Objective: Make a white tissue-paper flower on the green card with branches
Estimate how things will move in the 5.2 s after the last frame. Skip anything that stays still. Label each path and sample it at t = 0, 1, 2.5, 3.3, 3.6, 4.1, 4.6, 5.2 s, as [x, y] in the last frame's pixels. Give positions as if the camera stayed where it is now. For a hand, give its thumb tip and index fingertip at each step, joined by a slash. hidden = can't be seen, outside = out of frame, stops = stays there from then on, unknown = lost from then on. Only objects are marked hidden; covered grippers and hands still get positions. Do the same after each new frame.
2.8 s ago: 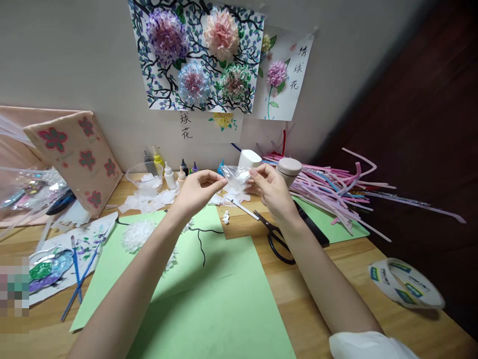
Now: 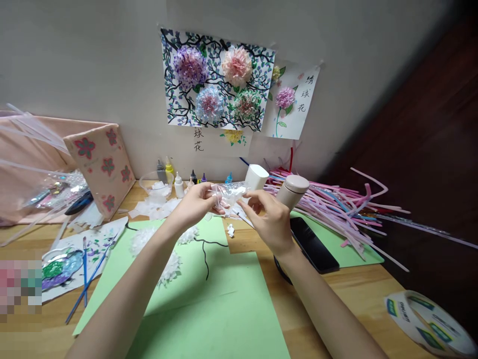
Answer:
small clear plastic bag: [230, 196] [233, 197] [246, 201] [250, 203] [253, 201] [248, 197] [257, 222] [261, 221]
white clay lump: [238, 199] [241, 204] [247, 205] [241, 200] [229, 192] [213, 181] [216, 191] [211, 197]
left hand: [224, 196]/[227, 195] [227, 192]/[219, 187] [242, 205]/[243, 200] [241, 206]/[231, 215] [233, 193]/[230, 194] [219, 182]/[208, 183] [227, 192]/[226, 188] [217, 203]/[221, 198]
right hand: [243, 201]/[243, 198] [246, 193]/[241, 198] [254, 196]/[256, 216] [253, 196]/[251, 220] [259, 198]/[259, 224] [261, 196]/[255, 212] [263, 217]/[271, 224] [231, 231]/[231, 232]

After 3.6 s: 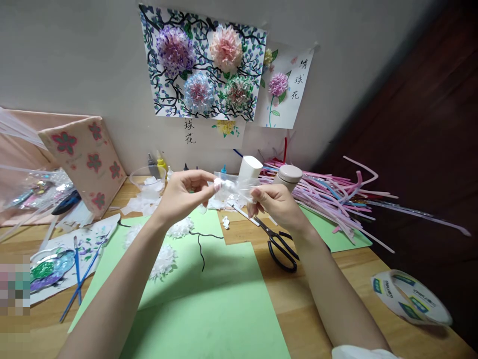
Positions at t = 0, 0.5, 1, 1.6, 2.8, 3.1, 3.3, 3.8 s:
small clear plastic bag: [238, 191] [236, 188] [250, 213] [256, 212] stops
white clay lump: [220, 184] [203, 174] [207, 184] [203, 191] [212, 187] [211, 190] [222, 199] [222, 201]
left hand: [223, 186]/[221, 186] [208, 175]/[198, 176] [218, 185]/[218, 180] [210, 196]/[214, 192] [224, 186]/[222, 190] [220, 181]/[221, 193] [228, 195]/[232, 191] [235, 202]/[233, 206]
right hand: [250, 189]/[251, 215] [252, 188]/[248, 204] [257, 209]/[265, 215] [226, 224]/[226, 224] [225, 200]/[225, 188] [220, 203]/[222, 182] [220, 204]/[217, 184] [225, 200]/[216, 191]

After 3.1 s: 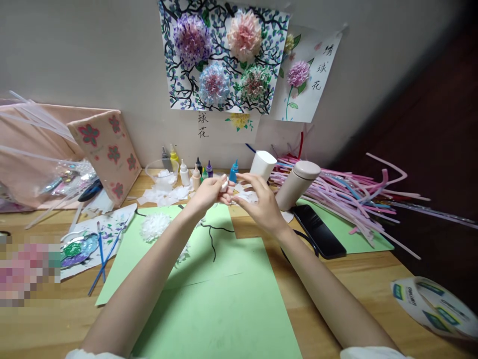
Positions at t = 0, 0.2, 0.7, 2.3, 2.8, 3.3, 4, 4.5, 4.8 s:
white clay lump: [225, 183] [235, 193] [235, 194] hidden hidden hidden hidden [250, 207] [252, 189]
left hand: [234, 174]/[234, 186] [242, 188]/[246, 184] [250, 195]/[247, 199] unknown
right hand: [234, 196]/[236, 176] [233, 198]/[231, 177] [239, 194]/[229, 184] [224, 225]/[209, 191] [233, 213]/[220, 180] [229, 212]/[218, 186] [222, 220]/[209, 199] [248, 190]/[232, 192] [260, 182]/[240, 180]

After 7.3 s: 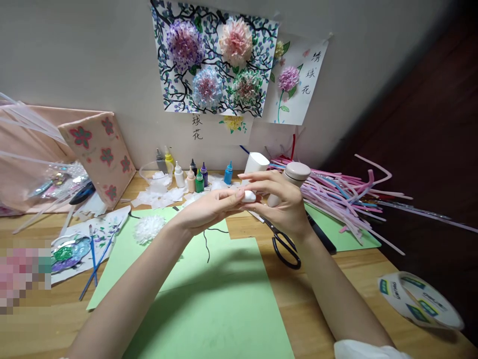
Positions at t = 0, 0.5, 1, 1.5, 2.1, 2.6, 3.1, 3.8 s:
left hand: [247, 192]/[259, 202] [253, 194]/[258, 198] [242, 184]/[261, 192] [245, 188]/[256, 195] [240, 180]/[264, 192] [241, 182]/[257, 194] [247, 191]/[257, 198] [248, 189]/[259, 195]
right hand: [243, 201]/[240, 191] [245, 196]/[239, 192] [243, 199]/[241, 183] [246, 196]/[241, 183] [242, 199]/[241, 190] [245, 196]/[238, 186] [247, 196]/[240, 190] [248, 193]/[241, 187]

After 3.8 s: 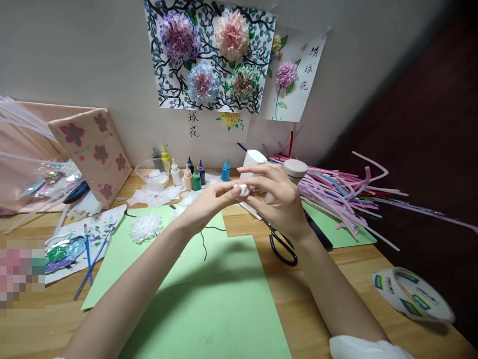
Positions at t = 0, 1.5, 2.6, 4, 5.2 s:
white clay lump: [243, 189] [241, 191] [219, 206] [221, 208] [226, 200]
left hand: [243, 187]/[255, 193] [241, 190]/[236, 196] [223, 208]/[214, 202] [221, 209]/[214, 214] [221, 200]/[218, 206]
right hand: [244, 191]/[236, 185] [241, 191]/[237, 190] [225, 211]/[215, 209] [224, 207]/[222, 209] [226, 201]/[225, 195]

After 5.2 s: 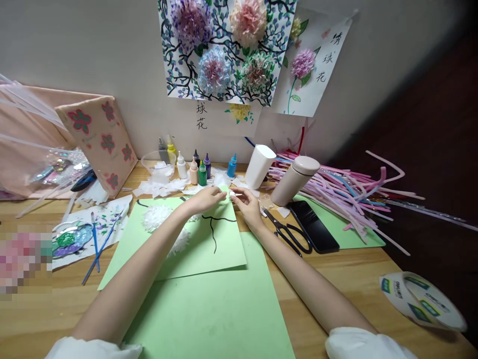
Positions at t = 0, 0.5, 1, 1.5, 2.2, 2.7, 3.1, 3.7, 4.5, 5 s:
white clay lump: [232, 194] [225, 201] [228, 202] [230, 200] [227, 201] [228, 197] [233, 202] [230, 200] [222, 191] hidden
left hand: [227, 195]/[224, 200] [226, 200]/[220, 208] [231, 197]/[221, 206] [233, 200]/[215, 206] [233, 204]/[218, 209] [222, 182]/[223, 186] [221, 185]/[224, 186] [222, 183]/[220, 183] [235, 197]/[227, 201] [250, 188]/[260, 183]
right hand: [232, 196]/[231, 189] [226, 205]/[225, 196] [225, 205]/[225, 198] [228, 201]/[222, 199] [226, 202]/[220, 196] [231, 197]/[225, 196] [234, 197]/[230, 199] [231, 201]/[228, 201] [237, 198]/[231, 186] [217, 208]/[208, 183]

